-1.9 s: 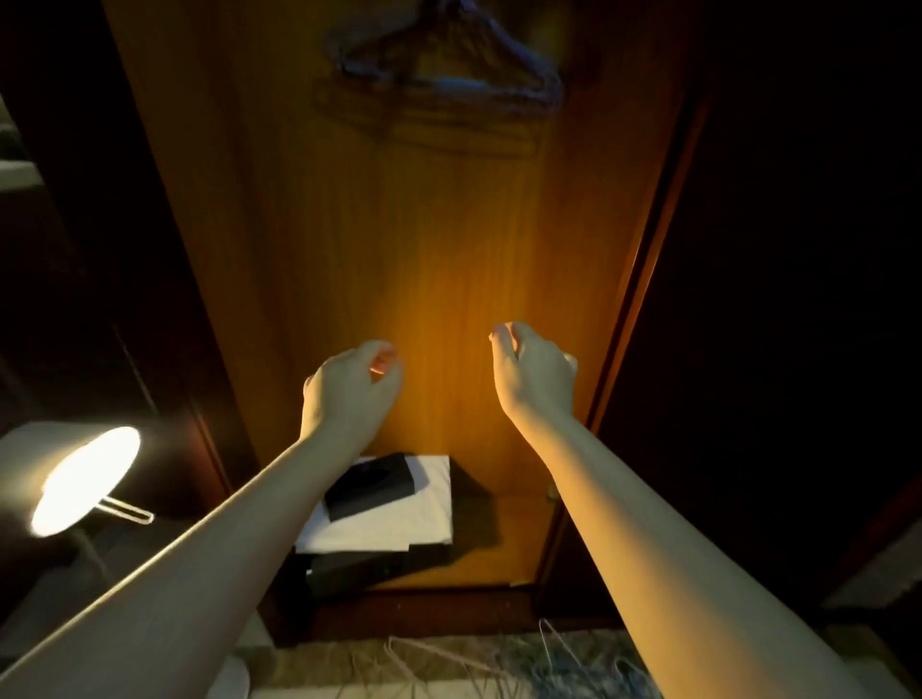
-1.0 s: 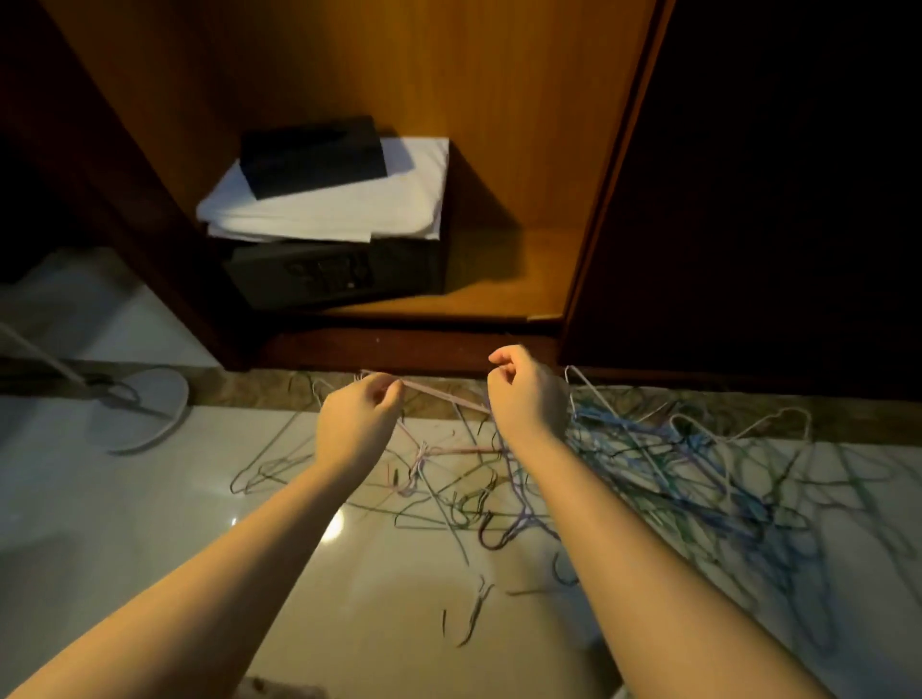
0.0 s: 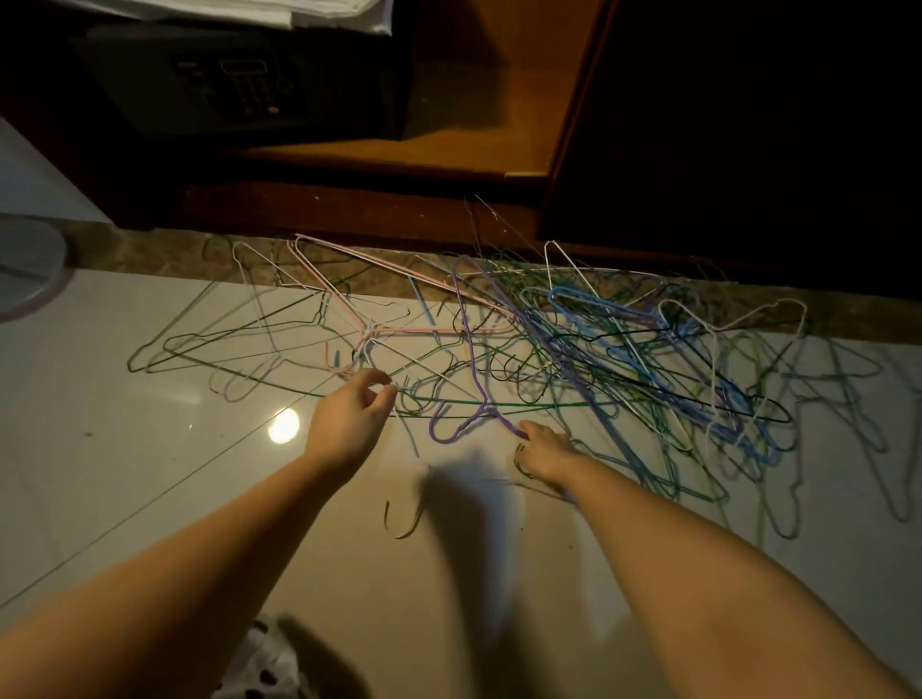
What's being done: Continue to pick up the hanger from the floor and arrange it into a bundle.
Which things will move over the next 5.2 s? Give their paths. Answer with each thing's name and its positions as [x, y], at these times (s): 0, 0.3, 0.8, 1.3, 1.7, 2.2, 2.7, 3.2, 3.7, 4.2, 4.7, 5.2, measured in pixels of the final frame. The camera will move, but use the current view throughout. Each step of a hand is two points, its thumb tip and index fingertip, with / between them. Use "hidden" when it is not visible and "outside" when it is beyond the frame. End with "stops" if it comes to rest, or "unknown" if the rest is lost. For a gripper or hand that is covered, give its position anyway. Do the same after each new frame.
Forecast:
dark purple hanger: [521, 382] [521, 407] [490, 367] [289, 334] [295, 336] [244, 369] [210, 361] [186, 382] [186, 381] [189, 372] [206, 362] [202, 352]
pink hanger: [392, 298] [392, 298] [392, 298] [392, 298] [392, 298] [392, 298] [392, 298] [384, 318] [389, 325] [369, 289] [386, 304] [391, 276]
white hanger: [386, 304] [386, 304] [386, 304] [386, 304] [386, 304] [386, 304] [386, 304] [378, 324] [384, 331] [360, 299] [371, 336] [360, 319]
left hand: [392, 378]/[391, 374] [402, 390]/[403, 385] [436, 370]/[432, 362] [344, 238]/[353, 221] [283, 244]/[298, 245] [238, 312]/[258, 308] [210, 321]/[232, 313] [195, 321]/[213, 316] [199, 327]/[215, 324] [200, 309]/[218, 306] [226, 301]/[242, 298] [224, 299]/[236, 296]
right hand: [520, 453]/[520, 425] [535, 471]/[524, 448] [526, 404]/[524, 397] [376, 325]/[365, 316] [413, 333]/[398, 351] [381, 351]/[383, 345] [392, 348]/[391, 335] [382, 336]/[374, 326] [399, 350]/[399, 352] [399, 281]/[393, 295] [405, 300]/[405, 307] [418, 271]/[414, 275]

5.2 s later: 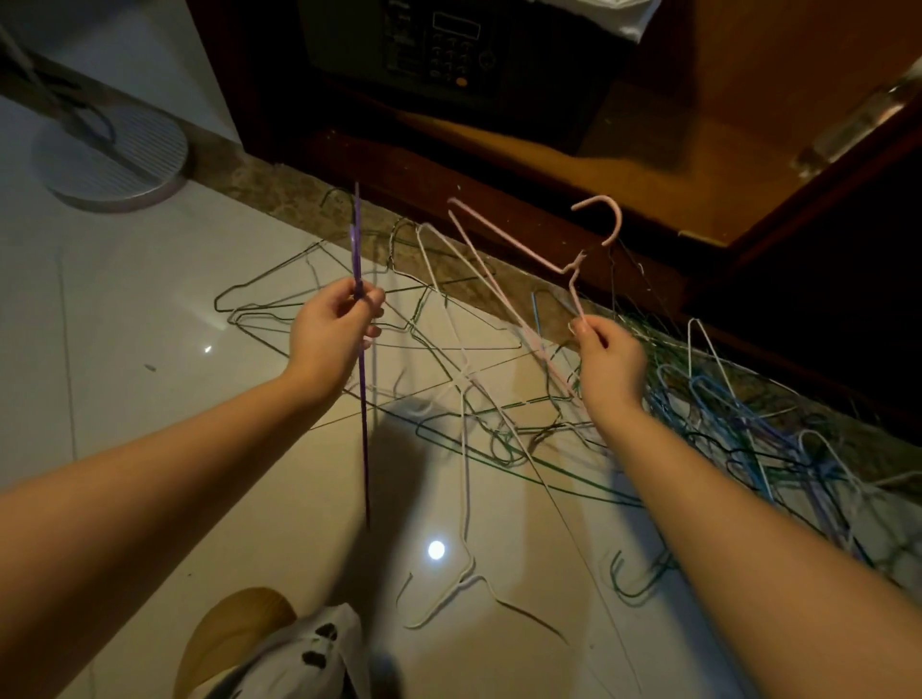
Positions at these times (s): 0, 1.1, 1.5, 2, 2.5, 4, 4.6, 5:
dark purple hanger: [362, 360] [394, 420] [382, 412] [370, 406] [384, 392] [343, 292] [361, 324] [440, 414]
pink hanger: [540, 310] [554, 301] [598, 358] [630, 329] [584, 367] [597, 359] [584, 327] [521, 398]
white hanger: [490, 346] [484, 322] [483, 341] [465, 341] [485, 342] [392, 443] stops
left hand: [373, 286]/[389, 288] [446, 345]/[447, 350] [423, 319]/[429, 338] [399, 310]/[409, 332] [396, 283]/[410, 311] [353, 259]/[371, 269] [380, 279]/[396, 272] [446, 364]/[467, 360]
right hand: [583, 319]/[570, 320] [605, 316]/[586, 317] [628, 360]/[619, 353] [657, 343]/[645, 332] [625, 372]/[606, 370] [633, 373]/[613, 368] [625, 346]/[606, 340] [530, 389]/[517, 379]

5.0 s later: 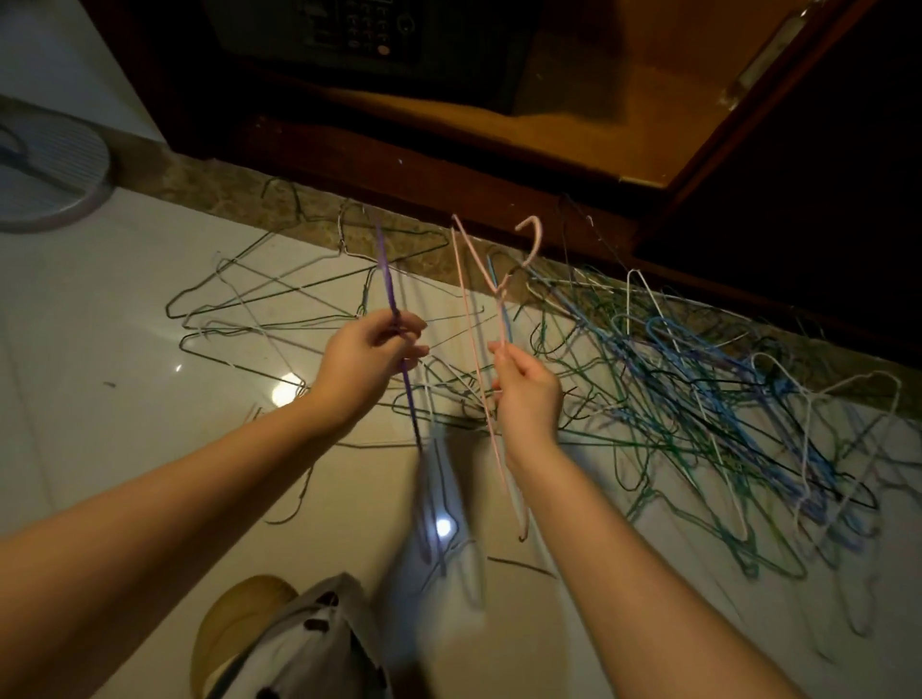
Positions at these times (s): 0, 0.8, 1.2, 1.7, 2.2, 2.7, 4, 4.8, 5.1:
dark purple hanger: [406, 382] [393, 402] [321, 393] [315, 390] [384, 412] [429, 420] [183, 376] [163, 388] [212, 373]
pink hanger: [490, 360] [425, 431] [337, 400] [325, 412] [389, 434] [433, 456] [201, 396] [189, 406] [237, 391]
white hanger: [483, 512] [483, 512] [486, 482] [522, 437] [457, 365] [462, 377] [173, 372] [150, 393] [204, 370]
white hanger: [346, 418] [346, 418] [346, 418] [346, 418] hidden hidden [331, 378] [303, 364] [318, 336]
left hand: [406, 334]/[424, 326] [386, 352]/[395, 342] [329, 351]/[346, 336] [344, 341]/[355, 333] [415, 374]/[423, 360] [467, 389]/[472, 340] [179, 301]/[185, 284] [145, 314]/[154, 296] [190, 296]/[192, 278]
right hand: [492, 347]/[477, 339] [446, 423]/[443, 417] [441, 456]/[446, 463] [505, 404]/[493, 407] [466, 334]/[474, 322] [472, 300]/[473, 277] [386, 387]/[381, 385] [386, 402]/[391, 403] [421, 335]/[418, 342]

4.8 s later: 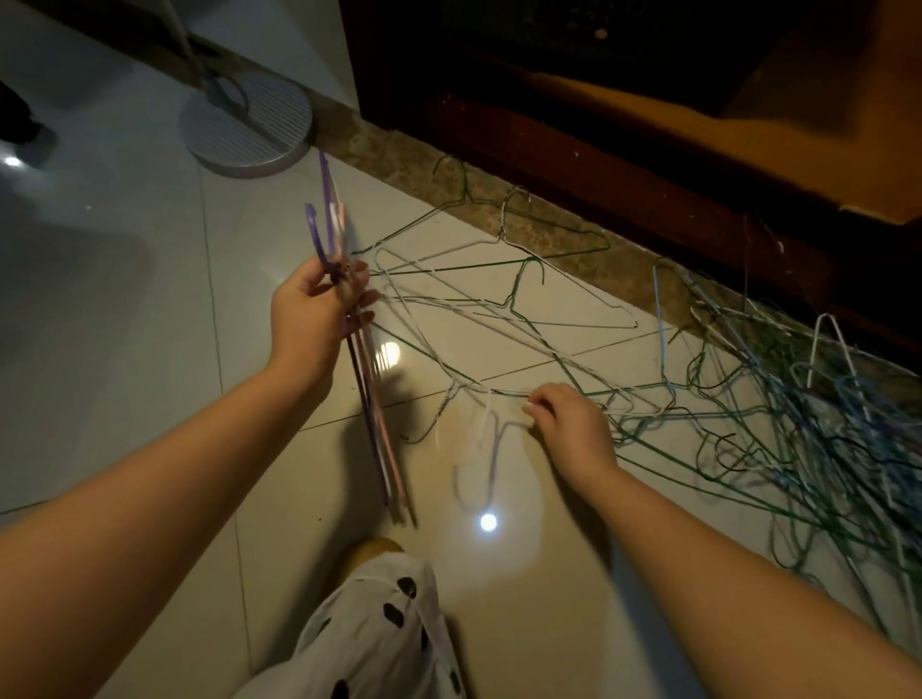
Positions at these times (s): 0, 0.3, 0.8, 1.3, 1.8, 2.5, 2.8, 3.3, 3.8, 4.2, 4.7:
dark purple hanger: [353, 346] [399, 342] [552, 397] [612, 431] [667, 420] [663, 427] [666, 424] [671, 424] [671, 426] [687, 432] [662, 437]
pink hanger: [370, 368] [417, 365] [569, 430] [632, 468] [676, 448] [671, 449] [672, 444] [678, 445] [676, 446] [693, 453] [670, 458]
white hanger: [366, 353] [422, 343] [590, 420] [660, 452] [740, 439] [747, 442] [748, 446] [762, 451] [759, 453] [782, 462] [753, 467]
white hanger: [490, 353] [543, 333] [666, 410] [718, 459] [834, 463] [820, 462] [817, 459] [839, 468] [828, 469] [862, 481] [820, 483]
white hanger: outside outside outside outside outside outside outside outside outside outside [801, 553]
left hand: [352, 273]/[365, 258] [396, 264]/[404, 248] [576, 332]/[584, 319] [640, 382]/[664, 339] [705, 360]/[736, 343] [707, 368]/[734, 361] [703, 364]/[728, 354] [712, 367]/[743, 359] [707, 373]/[735, 364] [727, 375]/[757, 369] [702, 372]/[730, 364]
right hand: [526, 402]/[528, 404] [589, 343]/[584, 350] [609, 389]/[615, 384] [628, 418]/[634, 418] [760, 446]/[750, 435] [816, 474]/[818, 488] [796, 459]/[814, 515] [741, 457]/[733, 441] [912, 612]/outside [779, 542]/[756, 538] [840, 564]/[817, 572]

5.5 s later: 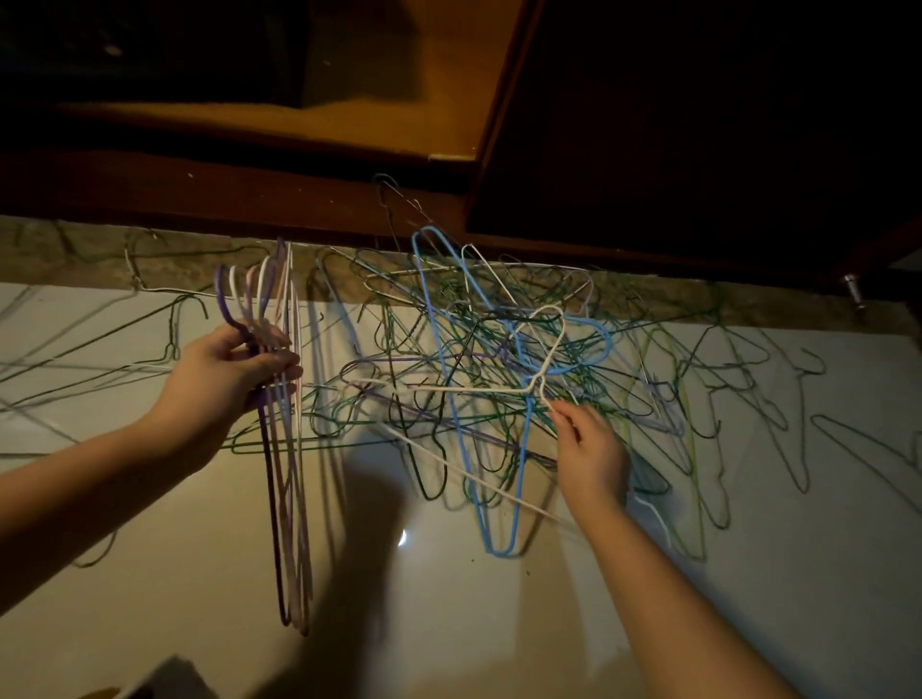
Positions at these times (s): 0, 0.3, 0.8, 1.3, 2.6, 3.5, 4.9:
dark purple hanger: [269, 425] [245, 419] [184, 435] [158, 439] [279, 472] [221, 485] [233, 469]
pink hanger: [287, 440] [265, 434] [209, 448] [185, 451] [310, 496] [245, 504] [247, 483]
white hanger: [282, 425] [258, 419] [199, 433] [172, 437] [294, 476] [235, 490] [244, 467]
white hanger: [297, 418] [274, 410] [215, 424] [190, 434] [299, 466] [247, 479] [253, 466]
white hanger: [497, 440] [493, 436] [434, 388] [360, 434] outside outside outside
black hanger: [425, 396] [425, 396] [425, 396] [425, 396] hidden [349, 464] [234, 479]
left hand: [282, 349]/[289, 332] [255, 336]/[258, 321] [191, 345]/[192, 328] [156, 350]/[160, 335] [308, 382]/[311, 338] [254, 408]/[254, 381] [288, 386]/[283, 352]
right hand: [565, 411]/[556, 401] [537, 383]/[528, 375] [517, 360]/[510, 355] [447, 396]/[444, 393] [312, 412]/[297, 403] [376, 434]/[370, 443] [345, 412]/[338, 408]

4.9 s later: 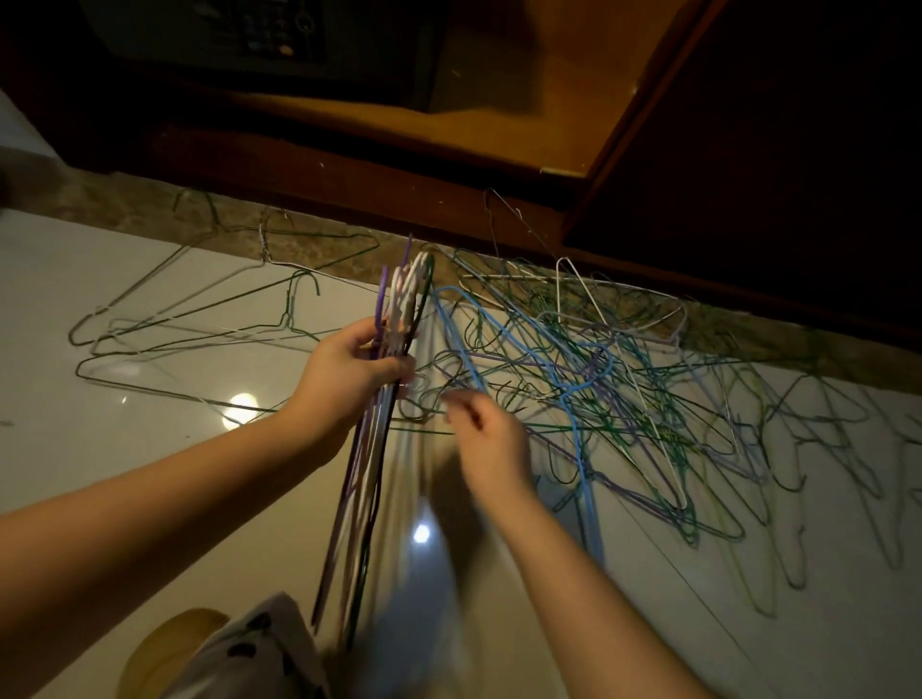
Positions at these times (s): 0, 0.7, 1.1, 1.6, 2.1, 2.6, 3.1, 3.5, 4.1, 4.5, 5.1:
dark purple hanger: [360, 432] [374, 420] [380, 418] [377, 405] [376, 423] [385, 424] [379, 426] [361, 432] [381, 434] [388, 435] [398, 440]
pink hanger: [370, 447] [385, 435] [392, 433] [395, 420] [391, 444] [400, 439] [389, 440] [373, 447] [395, 449] [403, 450] [413, 454]
white hanger: [369, 432] [382, 421] [388, 419] [388, 406] [386, 423] [395, 425] [387, 426] [371, 433] [392, 435] [399, 436] [409, 440]
white hanger: [376, 432] [389, 421] [395, 419] [397, 406] [394, 423] [402, 425] [394, 427] [379, 434] [400, 436] [407, 437] [418, 441]
white hanger: [380, 437] [393, 425] [398, 424] [403, 410] [397, 427] [406, 429] [396, 431] [381, 438] [405, 443] [410, 444] [423, 448]
black hanger: [386, 440] [395, 436] [402, 434] [409, 421] [403, 438] [411, 433] [399, 435] [385, 442] [408, 445] [415, 453] [430, 456]
blue hanger: [533, 418] [525, 421] [530, 428] [460, 421] [413, 419] [437, 414] [430, 411] [427, 418] [440, 431] [450, 421] [445, 414]
light purple hanger: [583, 440] [583, 440] [583, 440] [583, 440] [583, 440] [583, 440] [583, 440] [579, 421] [592, 425] [597, 415] [468, 374]
left hand: [412, 365]/[417, 334] [417, 355]/[427, 327] [420, 356]/[428, 332] [421, 341]/[414, 317] [424, 349]/[419, 318] [441, 339]/[423, 301] [435, 363]/[433, 320] [417, 362]/[419, 331] [415, 353]/[422, 328] [430, 361]/[430, 339] [444, 363]/[448, 339]
right hand: [449, 399]/[440, 394] [570, 437]/[569, 425] [571, 435]/[565, 428] [450, 430]/[451, 419] [404, 406]/[404, 385] [419, 401]/[418, 378] [539, 388]/[547, 376] [594, 421]/[620, 390] [626, 395]/[618, 388] [599, 407]/[599, 389] [447, 390]/[444, 383]

